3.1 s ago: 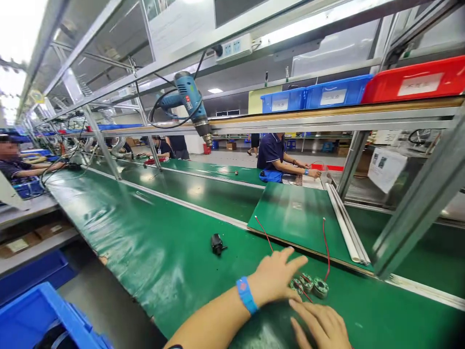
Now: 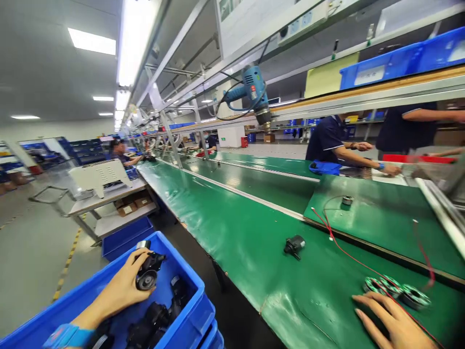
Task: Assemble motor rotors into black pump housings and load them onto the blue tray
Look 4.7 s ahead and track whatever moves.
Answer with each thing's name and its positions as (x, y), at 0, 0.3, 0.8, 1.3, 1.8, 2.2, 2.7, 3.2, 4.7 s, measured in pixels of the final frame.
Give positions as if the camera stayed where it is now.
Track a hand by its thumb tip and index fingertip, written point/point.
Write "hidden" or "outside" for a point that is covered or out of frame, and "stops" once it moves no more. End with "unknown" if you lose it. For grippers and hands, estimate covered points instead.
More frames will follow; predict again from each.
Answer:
black pump housing: (147, 274) (251, 282) (321, 271) (333, 287) (359, 288) (383, 310) (388, 318) (388, 307) outside
black pump housing: hidden (265, 243) (341, 268) (382, 268) (382, 268) (382, 268) (382, 268) (382, 268) (384, 287)
motor rotor with green board and red wire: (375, 287) (375, 287) (375, 287) (394, 301) (417, 294) (386, 314) (386, 320) (377, 315) hidden
left hand: (150, 283)/(154, 256) (234, 300)/(260, 268) (306, 284)/(333, 256) (319, 312)/(340, 303) (348, 301)/(356, 289) (377, 336)/(385, 297) (379, 337)/(383, 321) (368, 319)/(388, 332) (371, 312)/(377, 296)
right hand: (357, 314)/(352, 298) (360, 307)/(351, 295) (382, 291)/(367, 269) (398, 313)/(389, 288) (413, 307)/(424, 287) (383, 328)/(388, 303) (380, 334)/(382, 309) (381, 325)/(382, 312) (416, 302)/(420, 289)

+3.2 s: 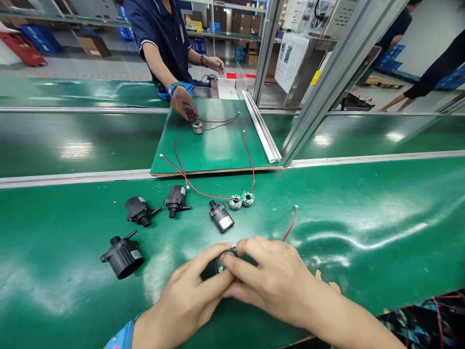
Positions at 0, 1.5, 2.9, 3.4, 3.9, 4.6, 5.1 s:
black pump housing: (227, 264) (252, 299) stops
black pump housing: (222, 217) (220, 249) (225, 258) (227, 263) (225, 278) stops
black pump housing: (177, 199) (177, 199) (177, 199) (177, 199) (190, 227) (216, 241) (218, 240)
motor rotor with green board and red wire: (248, 199) (247, 209) (224, 249) hidden hidden hidden hidden
motor rotor with green board and red wire: (235, 203) (235, 203) (235, 203) (235, 203) (235, 202) (223, 235) (221, 235)
left hand: (220, 276)/(234, 269) (223, 255)/(225, 235) (222, 263)/(232, 260) (213, 240)/(210, 211) (198, 231)/(193, 218) (223, 247)/(211, 203) (221, 247)/(211, 207)
right hand: (225, 287)/(227, 261) (247, 220)/(248, 202) (223, 269)/(224, 246) (230, 250)/(236, 249) (231, 214)/(238, 194) (227, 248)/(215, 222) (223, 255)/(214, 224)

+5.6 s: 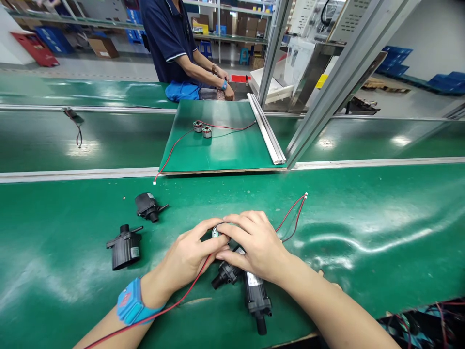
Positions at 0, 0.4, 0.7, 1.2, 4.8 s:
black pump housing: (256, 295) (256, 295) (256, 295) (255, 287) outside
black pump housing: (228, 273) (228, 273) (228, 273) (235, 274) outside
black pump housing: (219, 236) (221, 232) (225, 240) (220, 250) outside
motor rotor with green board and red wire: (217, 232) hidden hidden hidden outside
left hand: (218, 245)/(230, 239) (219, 241)/(228, 229) (229, 234)/(228, 230) (276, 331)/(278, 329) outside
right hand: (218, 257)/(218, 231) (215, 244)/(220, 227) (233, 218)/(239, 230) (226, 242)/(217, 238) outside

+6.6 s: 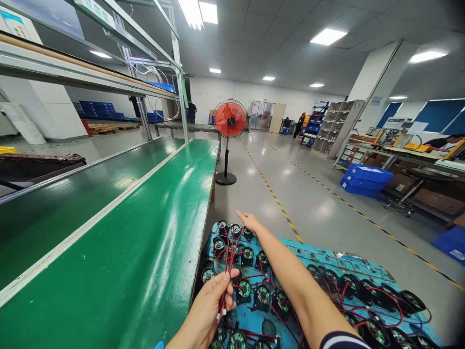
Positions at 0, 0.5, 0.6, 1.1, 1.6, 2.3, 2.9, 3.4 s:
left hand: (233, 273)/(237, 272) (242, 264)/(248, 268) (242, 265)/(249, 269) (243, 266)/(250, 270) (241, 262)/(248, 266) (243, 265)/(249, 267) (240, 260)/(244, 264) unknown
right hand: (235, 219)/(239, 220) (223, 226)/(224, 218) (218, 231)/(221, 221) (221, 226)/(222, 221) (231, 238)/(233, 226) (233, 230)/(235, 229) (242, 217)/(239, 219) (232, 256)/(226, 264)

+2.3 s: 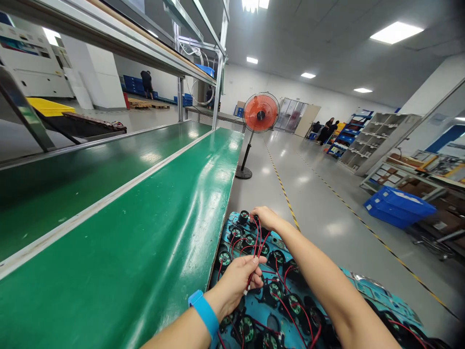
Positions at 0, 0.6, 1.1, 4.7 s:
right hand: (251, 222)/(252, 221) (265, 212)/(260, 212) (254, 246)/(243, 252) unknown

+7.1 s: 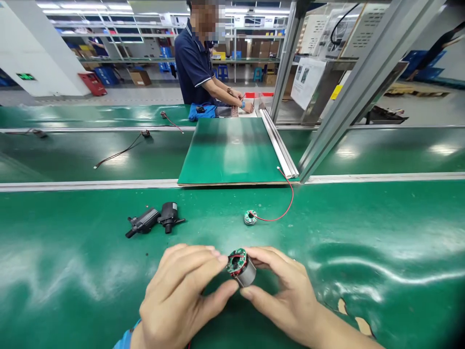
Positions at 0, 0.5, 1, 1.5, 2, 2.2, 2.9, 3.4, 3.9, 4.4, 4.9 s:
black pump housing: (145, 222) (145, 222) (145, 222) (145, 222) (145, 222) (145, 222) (145, 222) (145, 222) (145, 222) (145, 222) (200, 225)
black pump housing: (169, 216) (169, 216) (169, 216) (169, 216) (192, 227) (223, 242) (244, 268) (247, 268) (245, 260) (250, 292) (250, 292)
motor rotor with green board and red wire: (241, 267) (242, 266) (241, 262) (256, 248) (248, 258) (255, 263) (250, 260) (250, 260) hidden hidden hidden
left hand: (232, 280)/(228, 261) (223, 274)/(233, 272) (223, 267)/(229, 269) (167, 217)/(164, 204) (201, 229)/(196, 219) (227, 251)/(229, 229) (251, 279)/(241, 239) (245, 277)/(257, 271) (243, 270)/(256, 261) (236, 249)/(248, 246) (208, 229)/(205, 215)
right hand: (242, 294)/(242, 253) (243, 289)/(245, 253) (244, 284)/(245, 250) (255, 268)/(252, 238) (244, 280)/(242, 248) (251, 286)/(249, 248) (253, 279)/(245, 248) (244, 290)/(245, 258) (242, 275)/(239, 256) (255, 227)/(250, 207) (254, 229)/(250, 212)

